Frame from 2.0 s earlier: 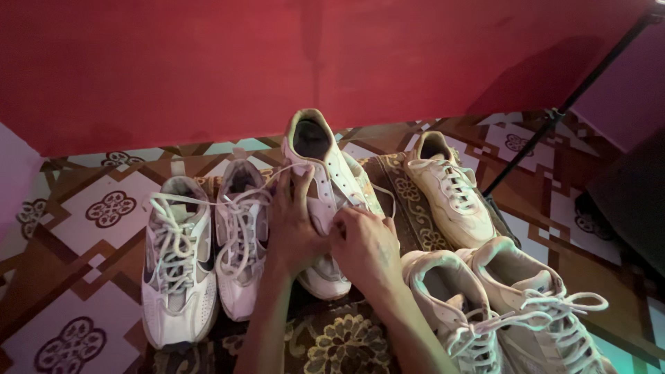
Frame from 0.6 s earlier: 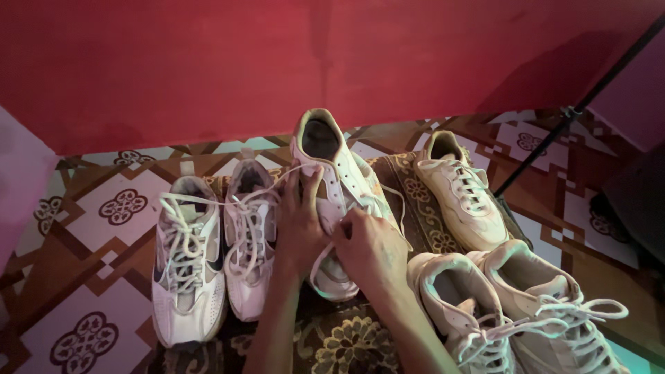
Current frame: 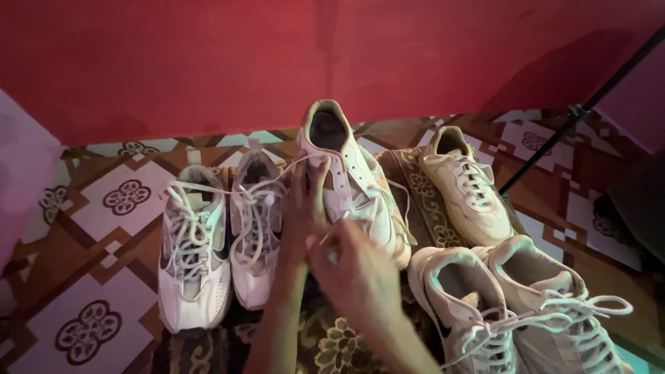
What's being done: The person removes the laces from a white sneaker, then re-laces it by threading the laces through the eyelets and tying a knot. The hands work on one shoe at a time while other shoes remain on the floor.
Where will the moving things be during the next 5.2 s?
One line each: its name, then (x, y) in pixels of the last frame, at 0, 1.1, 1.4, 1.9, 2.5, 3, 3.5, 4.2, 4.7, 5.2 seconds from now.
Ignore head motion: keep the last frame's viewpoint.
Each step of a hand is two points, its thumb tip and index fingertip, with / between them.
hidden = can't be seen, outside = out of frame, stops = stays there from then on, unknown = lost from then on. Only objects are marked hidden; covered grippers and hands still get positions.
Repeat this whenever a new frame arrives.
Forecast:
white flat shoelace: (338, 226) (330, 242) (326, 263) (330, 250) (326, 273) (339, 230) (332, 258) (344, 250) (341, 245) (333, 251)
left hand: (355, 217)/(323, 162) (368, 224)/(321, 157) (367, 226)/(321, 157) (360, 220)/(320, 157) (341, 212)/(323, 161) (362, 225)/(332, 162) (363, 227)/(332, 164) (353, 200)/(340, 197) (343, 211)/(336, 202) (335, 215)/(330, 206)
right hand: (310, 246)/(328, 248) (320, 286)/(316, 281) (302, 361)/(301, 354) (340, 260)/(345, 235) (334, 214)/(324, 221) (336, 248)/(331, 263) (323, 312)/(326, 320) (337, 323)/(338, 292) (346, 191)/(353, 134) (360, 180)/(355, 165)

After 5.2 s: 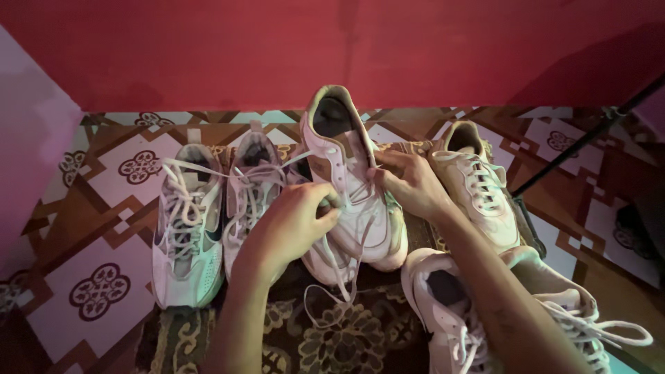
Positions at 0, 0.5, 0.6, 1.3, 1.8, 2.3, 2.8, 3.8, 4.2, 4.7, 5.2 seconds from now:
white flat shoelace: (335, 249) (302, 225) (304, 222) (359, 229) (312, 224) (263, 274) (355, 272) (349, 209) (351, 210) (360, 188) (370, 197)
left hand: (339, 213)/(335, 202) (274, 240)/(275, 239) (277, 231)/(276, 229) (346, 214)/(337, 208) (293, 243)/(282, 243) (223, 253)/(207, 256) (312, 171)/(304, 148) (342, 187)/(318, 155) (342, 189)/(321, 159) (334, 186)/(310, 156) (338, 189)/(325, 172)
right hand: (370, 176)/(367, 159) (377, 177)/(365, 161) (374, 184)/(364, 159) (378, 225)/(368, 157) (374, 220)/(364, 161) (374, 223)/(364, 165) (379, 207)/(363, 156) (356, 172)/(349, 169) (346, 185)/(341, 164) (382, 193)/(376, 196) (398, 160)/(386, 170)

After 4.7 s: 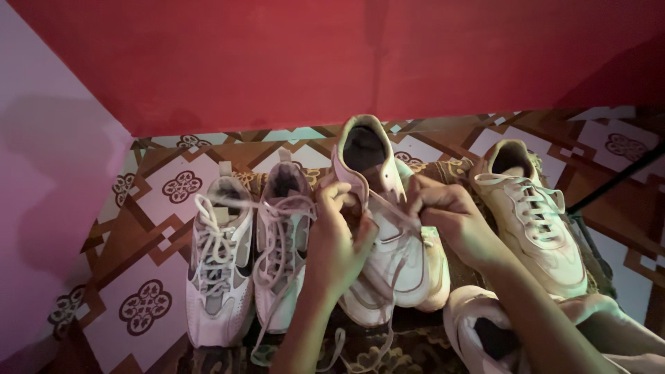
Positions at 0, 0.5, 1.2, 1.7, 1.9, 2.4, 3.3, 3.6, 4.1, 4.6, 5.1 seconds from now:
white low-top sneaker with tan trim: (379, 211) (384, 214) (389, 213) (385, 214) (387, 215) (386, 214) (387, 212) (389, 216) (390, 212) (398, 211) (393, 210)
white flat shoelace: (395, 218) (406, 228) (391, 240) (423, 188) (431, 178) (404, 223) (391, 195) (445, 240) (441, 230) (375, 220) (410, 275)
left hand: (368, 216)/(342, 186) (372, 219)/(357, 201) (384, 219)/(368, 202) (370, 213)/(358, 213) (369, 214)/(355, 213) (377, 216)/(362, 213) (382, 222)/(363, 210) (378, 219)/(360, 215) (406, 259)/(412, 226) (319, 226)/(321, 208) (406, 227)/(400, 215)
right hand: (419, 223)/(413, 227) (435, 189)/(422, 199) (395, 203)/(392, 195) (483, 183)/(473, 194) (524, 159)/(512, 168) (457, 177)/(458, 149) (407, 201)/(399, 188) (472, 160)/(473, 159) (465, 168)/(464, 162) (449, 189)/(447, 214) (415, 238)/(434, 240)

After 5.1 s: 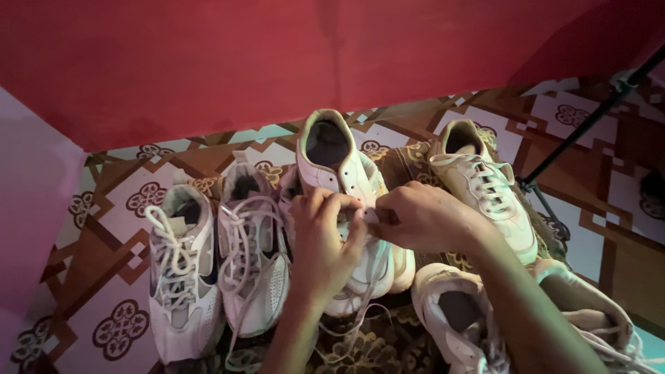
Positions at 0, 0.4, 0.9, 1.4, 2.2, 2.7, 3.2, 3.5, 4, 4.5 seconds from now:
white flat shoelace: (372, 265) (384, 262) (409, 200) (396, 263) (414, 198) (417, 198) (366, 237) (394, 221) (421, 210) (395, 274)
left hand: (361, 218)/(354, 208) (351, 227)/(375, 192) (339, 225)/(366, 194) (344, 227)/(366, 192) (349, 237)/(365, 195) (349, 238)/(366, 195) (350, 240)/(365, 194) (348, 236)/(363, 194) (352, 237)/(364, 195) (344, 220)/(352, 194)
right hand: (372, 228)/(391, 228) (380, 231)/(391, 229) (444, 177)/(461, 180) (372, 232)/(385, 218) (459, 177)/(473, 180) (449, 166)/(469, 146) (376, 232)/(384, 228) (424, 224)/(429, 224) (476, 202)/(511, 208) (410, 211)/(421, 224)

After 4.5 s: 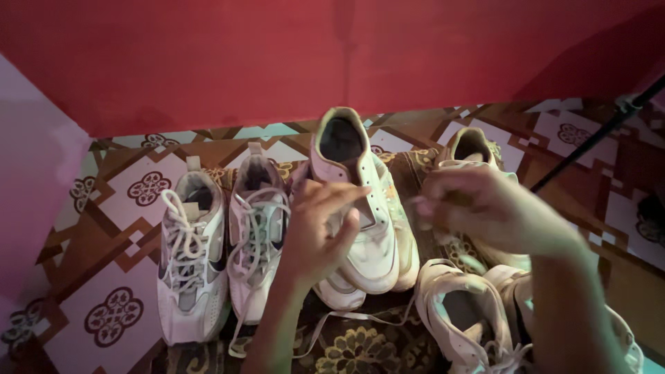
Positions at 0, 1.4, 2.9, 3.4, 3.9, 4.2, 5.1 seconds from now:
white flat shoelace: (405, 270) (378, 231) (383, 315) (386, 316) (385, 318) (385, 318) (291, 193)
left hand: (357, 215)/(366, 190) (376, 229)/(373, 219) (371, 229)/(369, 221) (372, 224)/(373, 210) (373, 225)/(370, 212) (366, 222)/(364, 212) (204, 176)/(201, 183)
right hand: (425, 209)/(434, 223) (388, 223)/(373, 202) (389, 236)/(399, 225) (388, 227)/(389, 219) (380, 224)/(381, 192) (376, 233)/(362, 185) (376, 231)/(376, 182)

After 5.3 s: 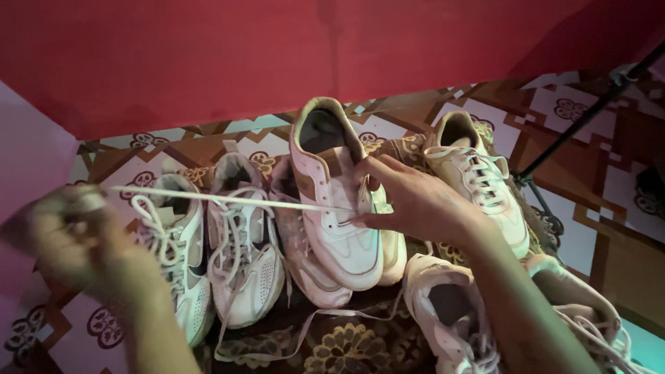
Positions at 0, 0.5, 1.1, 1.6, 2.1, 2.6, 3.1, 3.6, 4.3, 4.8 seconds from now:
white flat shoelace: (249, 202) (294, 234) (407, 206) (389, 255) (343, 315) (347, 315) (339, 315) (335, 315) (327, 227) (331, 227)
left hand: (95, 198)/(87, 203) (257, 227)/(251, 216) (322, 207)/(330, 173) (300, 239)/(334, 197) (298, 234)/(327, 198) (297, 232)/(329, 195) (298, 231)/(326, 197) (303, 227)/(322, 206) (328, 234)/(324, 210) (329, 238)/(324, 210)
right hand: (356, 227)/(356, 172) (355, 209)/(344, 179) (447, 155)/(439, 144) (357, 220)/(347, 209) (346, 222)/(338, 214) (355, 226)/(345, 216) (360, 228)/(338, 219) (343, 233)/(331, 218) stops

